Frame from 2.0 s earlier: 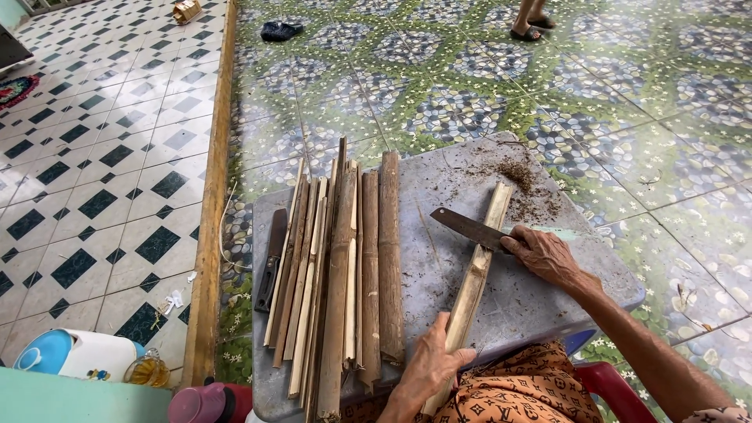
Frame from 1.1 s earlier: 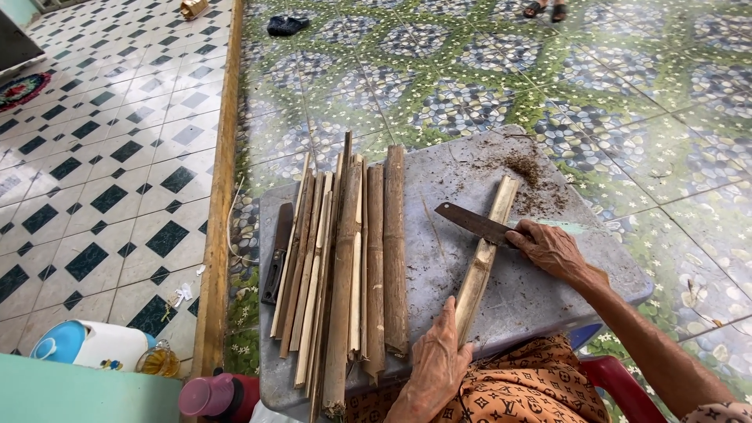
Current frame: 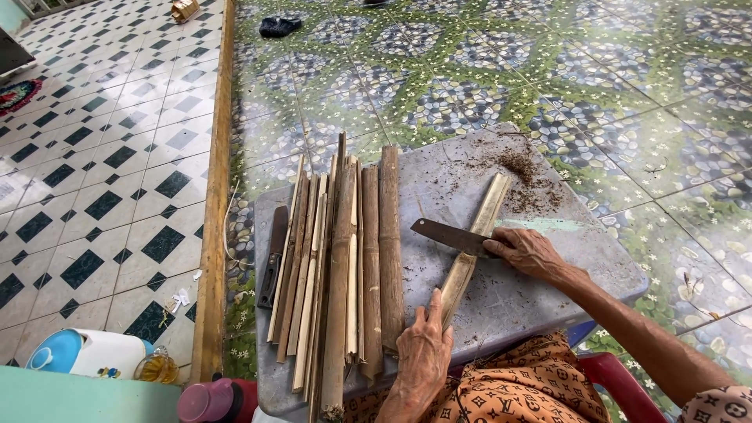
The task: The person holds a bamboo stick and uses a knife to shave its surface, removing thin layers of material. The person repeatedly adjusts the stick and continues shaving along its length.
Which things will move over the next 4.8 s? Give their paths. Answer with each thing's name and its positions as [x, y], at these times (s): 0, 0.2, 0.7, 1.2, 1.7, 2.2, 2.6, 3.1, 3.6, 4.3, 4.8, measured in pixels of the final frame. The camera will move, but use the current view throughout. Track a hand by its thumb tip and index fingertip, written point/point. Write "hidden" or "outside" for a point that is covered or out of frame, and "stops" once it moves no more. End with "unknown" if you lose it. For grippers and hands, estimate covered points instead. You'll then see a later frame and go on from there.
broad knife with wooden handle: [482, 244] [481, 245] [482, 247] [481, 247] [480, 247] [480, 246] [480, 246] [483, 235] [512, 188] [481, 230] [482, 231]
right hand: [485, 242]/[501, 253] [486, 243]/[501, 253] [486, 244]/[501, 254] [486, 244]/[502, 254] [485, 244]/[501, 255] [485, 244]/[499, 255] [485, 245]/[499, 255] [493, 232]/[503, 245] [512, 185]/[525, 200] [486, 228]/[500, 237] [487, 228]/[500, 236]

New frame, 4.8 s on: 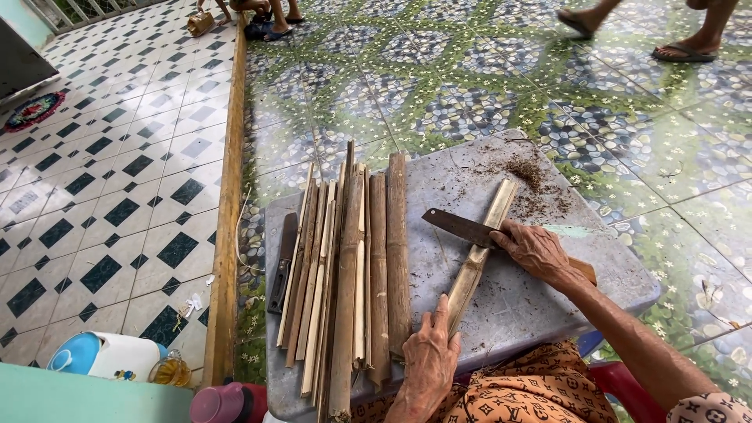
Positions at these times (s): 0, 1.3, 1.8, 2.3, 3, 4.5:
broad knife with wooden handle: [491, 237] [514, 202] [502, 224] [529, 193] [520, 203] [524, 196]
right hand: [495, 234]/[509, 243] [516, 198]/[531, 213] [512, 219]/[521, 228] [533, 190]/[547, 203] [525, 204]/[537, 216] [526, 192]/[537, 206]

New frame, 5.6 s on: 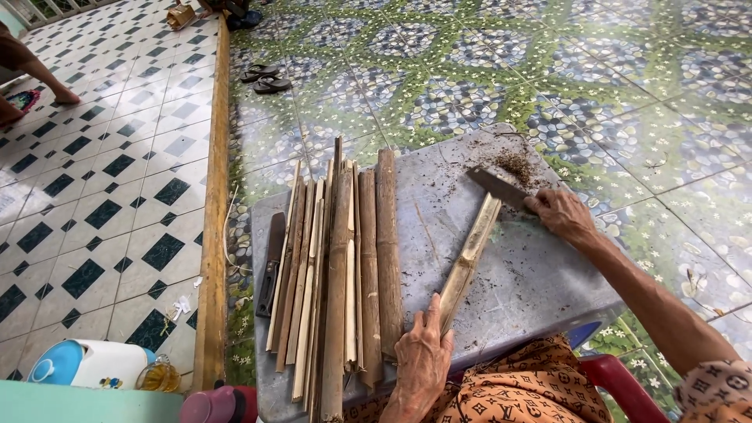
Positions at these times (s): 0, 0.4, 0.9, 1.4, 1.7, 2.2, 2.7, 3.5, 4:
broad knife with wooden handle: [524, 201] [509, 227] [503, 239] [502, 244] [499, 257] [517, 210] [498, 239] [520, 206] [501, 223]
right hand: [527, 199]/[537, 212] [515, 227]/[526, 236] [512, 240]/[518, 247] [509, 244]/[515, 252] [506, 255]/[513, 260] [523, 208]/[530, 217] [503, 232]/[513, 241] [522, 207]/[528, 218] [508, 224]/[514, 233]

